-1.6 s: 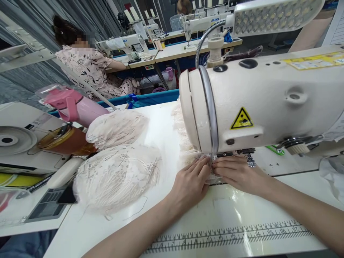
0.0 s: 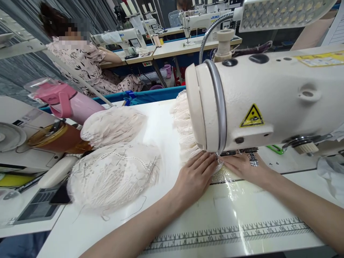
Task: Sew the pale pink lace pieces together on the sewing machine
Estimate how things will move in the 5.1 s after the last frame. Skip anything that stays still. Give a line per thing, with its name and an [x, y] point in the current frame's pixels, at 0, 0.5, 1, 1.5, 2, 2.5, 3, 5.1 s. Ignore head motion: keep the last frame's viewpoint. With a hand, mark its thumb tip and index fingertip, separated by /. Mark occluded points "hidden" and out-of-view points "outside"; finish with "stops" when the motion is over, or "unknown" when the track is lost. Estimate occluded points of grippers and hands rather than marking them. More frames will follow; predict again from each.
pale pink lace piece: [206, 161] [204, 160] [200, 156] [199, 154] [202, 154] [202, 154] [202, 155] [197, 150]
left hand: [213, 171]/[219, 162] [207, 169]/[212, 169] [204, 168]/[214, 160] [203, 168]/[211, 157] [207, 171]/[214, 158] [211, 171]/[216, 157] [212, 175]/[220, 163] [210, 170]/[215, 159]
right hand: [227, 162]/[216, 163] [225, 164]/[214, 162] [222, 169]/[216, 173] [224, 168]/[216, 171] [225, 164]/[219, 167] [230, 160]/[220, 165] unknown

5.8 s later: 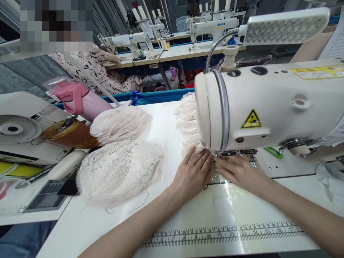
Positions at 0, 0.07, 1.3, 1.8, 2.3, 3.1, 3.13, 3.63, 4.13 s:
pale pink lace piece: [120, 173] [120, 173] [120, 173] [122, 179] [210, 192] [211, 166] stops

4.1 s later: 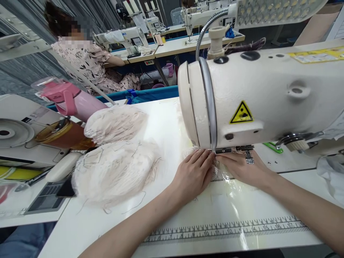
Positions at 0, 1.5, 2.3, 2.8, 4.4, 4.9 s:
pale pink lace piece: [204, 163] [207, 164] [206, 162] [206, 160] [206, 156] [208, 154]
left hand: [213, 167]/[216, 155] [202, 170]/[215, 160] [210, 172]/[216, 160] [209, 169]/[216, 157] [210, 172]/[212, 158] [211, 169]/[214, 157]
right hand: [230, 159]/[217, 161] [223, 165]/[216, 169] [223, 163]/[220, 162] [226, 160]/[219, 164] [223, 163]/[215, 162] [229, 163]/[214, 163]

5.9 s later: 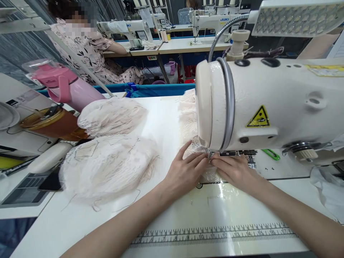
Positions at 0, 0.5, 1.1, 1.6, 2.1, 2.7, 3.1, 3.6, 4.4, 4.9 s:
pale pink lace piece: [202, 158] [200, 159] [202, 159] [202, 159] [202, 159] [203, 157] [202, 153] [200, 150] [198, 146] [198, 145]
left hand: [198, 166]/[208, 162] [207, 174]/[205, 177] [202, 177]/[212, 160] [202, 176]/[213, 161] [205, 175]/[212, 159] [204, 176]/[213, 159] [207, 176]/[216, 163] [207, 171]/[210, 166] [206, 170]/[213, 159] [207, 170]/[214, 159]
right hand: [220, 166]/[213, 163] [216, 181]/[213, 182] [217, 182]/[212, 186] [217, 179]/[212, 185] [217, 178]/[213, 180] [220, 171]/[218, 173] [224, 168]/[217, 165] [218, 171]/[212, 171] [223, 166]/[211, 163] [223, 165]/[212, 161]

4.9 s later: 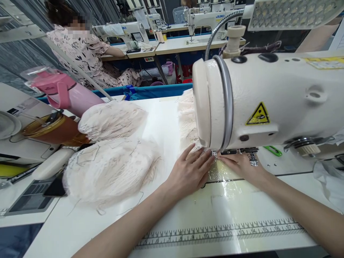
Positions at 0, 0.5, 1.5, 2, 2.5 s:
pale pink lace piece: [199, 145] [196, 143] [194, 142] [195, 140] [193, 138]
left hand: [209, 169]/[215, 158] [210, 168]/[215, 157] [208, 165]/[211, 156] stops
right hand: [225, 164]/[213, 161] [227, 160]/[215, 156] [220, 165]/[214, 155] [228, 165]/[215, 160] [231, 157]/[221, 155]

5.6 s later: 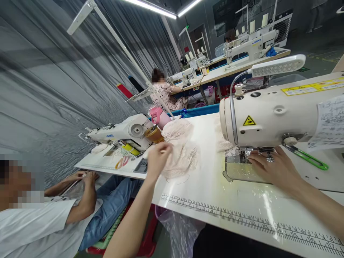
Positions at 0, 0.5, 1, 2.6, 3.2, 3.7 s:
pale pink lace piece: [175, 158] [203, 169] [237, 184] [241, 181] [240, 181] [238, 180]
right hand: [255, 158]/[251, 157] [252, 156]/[249, 156] [259, 153]/[251, 151] [252, 160]/[241, 152] unknown

